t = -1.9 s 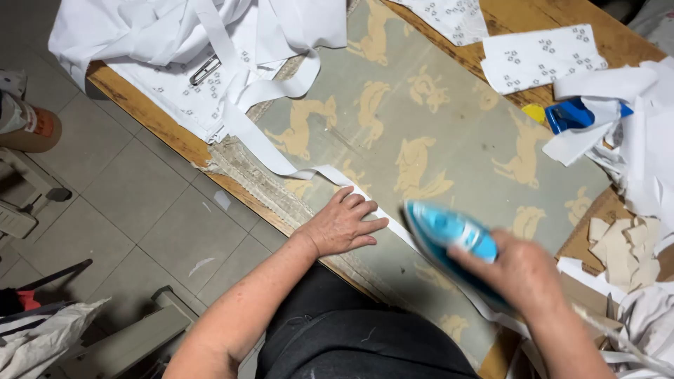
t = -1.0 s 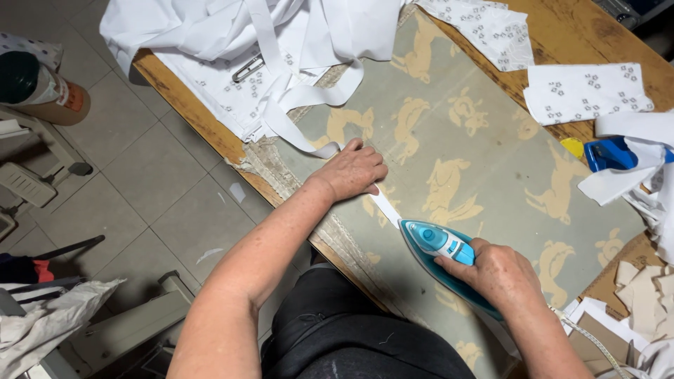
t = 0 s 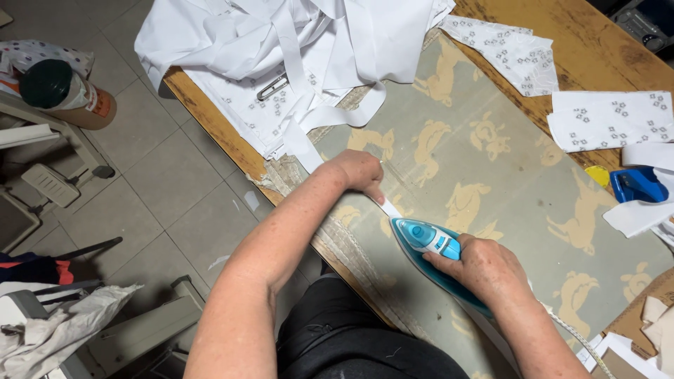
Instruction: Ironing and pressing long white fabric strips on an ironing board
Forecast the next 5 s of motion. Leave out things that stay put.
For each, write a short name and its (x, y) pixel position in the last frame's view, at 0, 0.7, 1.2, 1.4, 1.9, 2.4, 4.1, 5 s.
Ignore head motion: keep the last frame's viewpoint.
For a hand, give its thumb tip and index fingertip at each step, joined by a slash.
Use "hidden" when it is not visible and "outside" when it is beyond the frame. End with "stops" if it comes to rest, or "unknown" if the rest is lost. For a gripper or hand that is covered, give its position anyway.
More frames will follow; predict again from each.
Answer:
teal and white steam iron: (442, 257) (427, 234) (421, 221) (416, 213) (400, 193) (416, 211) (609, 259) (609, 259)
long white fabric strip: (385, 204) (352, 163) (351, 160) (349, 159) (343, 153) (352, 158) (424, 255) (453, 274)
left hand: (386, 202)/(369, 190) (331, 145)/(344, 134) (333, 138)/(325, 140) (325, 138)/(320, 140) (333, 136)/(330, 138) (332, 136)/(333, 138) (505, 334)/(498, 328) (369, 105)/(380, 79)
right hand: (427, 259)/(456, 262) (411, 234)/(442, 239) (403, 217)/(434, 231) (398, 205)/(432, 222) (382, 192)/(414, 199) (398, 209)/(429, 213) outside (525, 351)/(516, 350)

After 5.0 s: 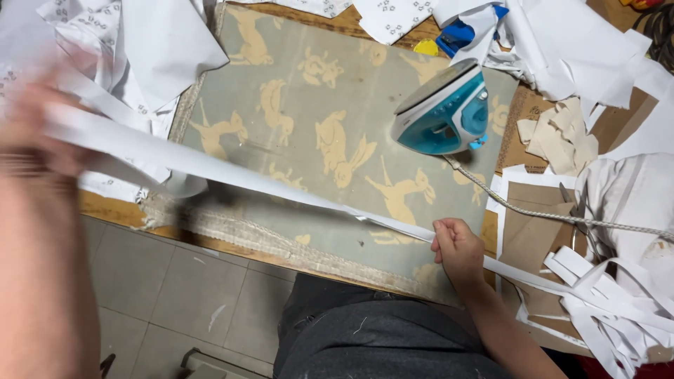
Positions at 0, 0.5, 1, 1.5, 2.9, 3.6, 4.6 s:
teal and white steam iron: (444, 112) (444, 112) (444, 112) (444, 112) (399, 191) (395, 192) (394, 195)
long white fabric strip: (305, 198) (304, 193) (332, 196) (325, 185) (297, 181) stops
left hand: (45, 95)/(84, 69) (95, 111)/(9, 71) (335, 207)/(333, 194) (333, 178)/(325, 176) (318, 187)/(322, 188) stops
right hand: (438, 225)/(435, 229) (429, 223)/(432, 227) (430, 221)/(430, 225) (380, 210)/(391, 199) (385, 202)/(410, 187) stops

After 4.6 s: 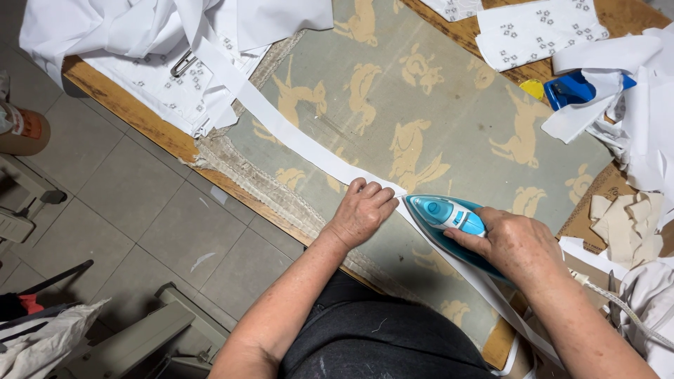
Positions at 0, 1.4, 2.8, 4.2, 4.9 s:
left hand: (385, 194)/(392, 200) (387, 192)/(394, 192) (399, 190)/(389, 193) stops
right hand: (451, 236)/(480, 230) (449, 230)/(479, 228) (461, 242)/(489, 235) (459, 243)/(490, 241) (459, 244)/(489, 242)

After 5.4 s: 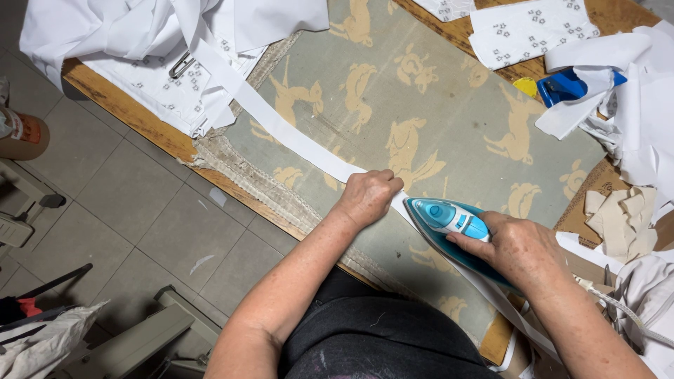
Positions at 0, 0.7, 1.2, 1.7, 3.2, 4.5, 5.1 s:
teal and white steam iron: (463, 234) (450, 224) (455, 199) (450, 197) (419, 188) (494, 119) (533, 155)
long white fabric strip: (353, 173) (347, 172) (345, 170) (341, 169) (362, 172) (383, 186) (375, 195)
left hand: (383, 188)/(391, 189) (390, 187)/(392, 185) (384, 193)/(377, 192) (378, 189)/(375, 192) (360, 165)/(359, 161) (368, 175)/(359, 161) (337, 152)/(340, 134)
right hand: (453, 239)/(481, 235) (440, 227)/(467, 221) (450, 214)/(468, 198) (449, 210)/(465, 194) (409, 198)/(427, 183) (505, 130)/(525, 118) (509, 218)/(532, 211)

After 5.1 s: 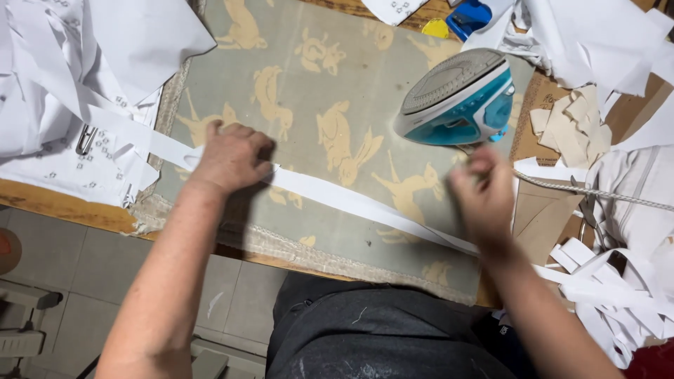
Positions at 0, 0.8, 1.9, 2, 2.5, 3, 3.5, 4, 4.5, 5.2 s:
teal and white steam iron: (459, 101) (459, 101) (459, 101) (459, 101) (462, 101) (406, 224) (353, 201) (303, 183) (296, 183) (295, 191)
long white fabric strip: (326, 194) (316, 194) (327, 202) (332, 203) (337, 205) (318, 200) (282, 177) (249, 170) (233, 167) (241, 171)
left hand: (271, 167)/(269, 148) (267, 176)/(271, 170) (284, 185)/(266, 185) (303, 190)/(268, 183) (316, 196)/(274, 179) (310, 199)/(274, 185) (267, 177)/(266, 177) (239, 175)/(245, 163) (227, 189)/(224, 173) (239, 197)/(239, 185)
right hand: (455, 173)/(474, 158) (417, 234)/(414, 228) (421, 244)/(411, 232) (427, 249)/(415, 234) (448, 141)/(477, 115) (384, 234)/(422, 222) (328, 212)/(369, 198) (272, 192)/(313, 178) (262, 193)/(305, 176) (268, 197)/(312, 186)

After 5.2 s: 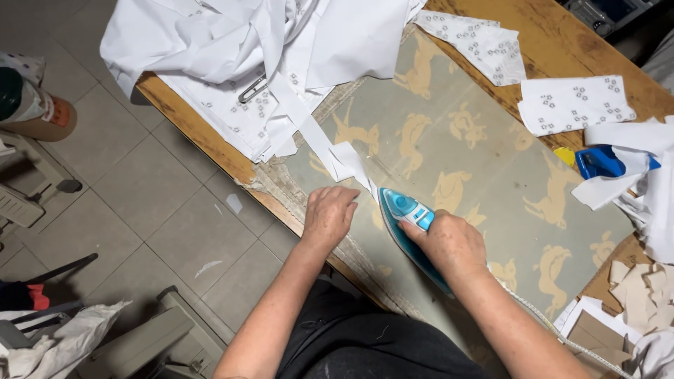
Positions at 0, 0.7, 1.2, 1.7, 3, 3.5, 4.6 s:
teal and white steam iron: (421, 230) (544, 190) (554, 206) stops
long white fabric strip: (369, 186) (369, 186) (409, 230) (440, 256) (457, 269) (423, 237) (422, 237)
left hand: (355, 205)/(359, 195) (362, 208)/(374, 195) (369, 179)/(374, 183) (406, 218)/(414, 221) (457, 269)/(454, 259) (404, 211)/(408, 204) (395, 211)/(396, 217)
right hand: (402, 225)/(433, 233) (552, 219)/(555, 213) (482, 310)/(488, 317) outside/(558, 378) (513, 321)/(522, 320) (508, 319)/(514, 319) (508, 318)/(507, 311)

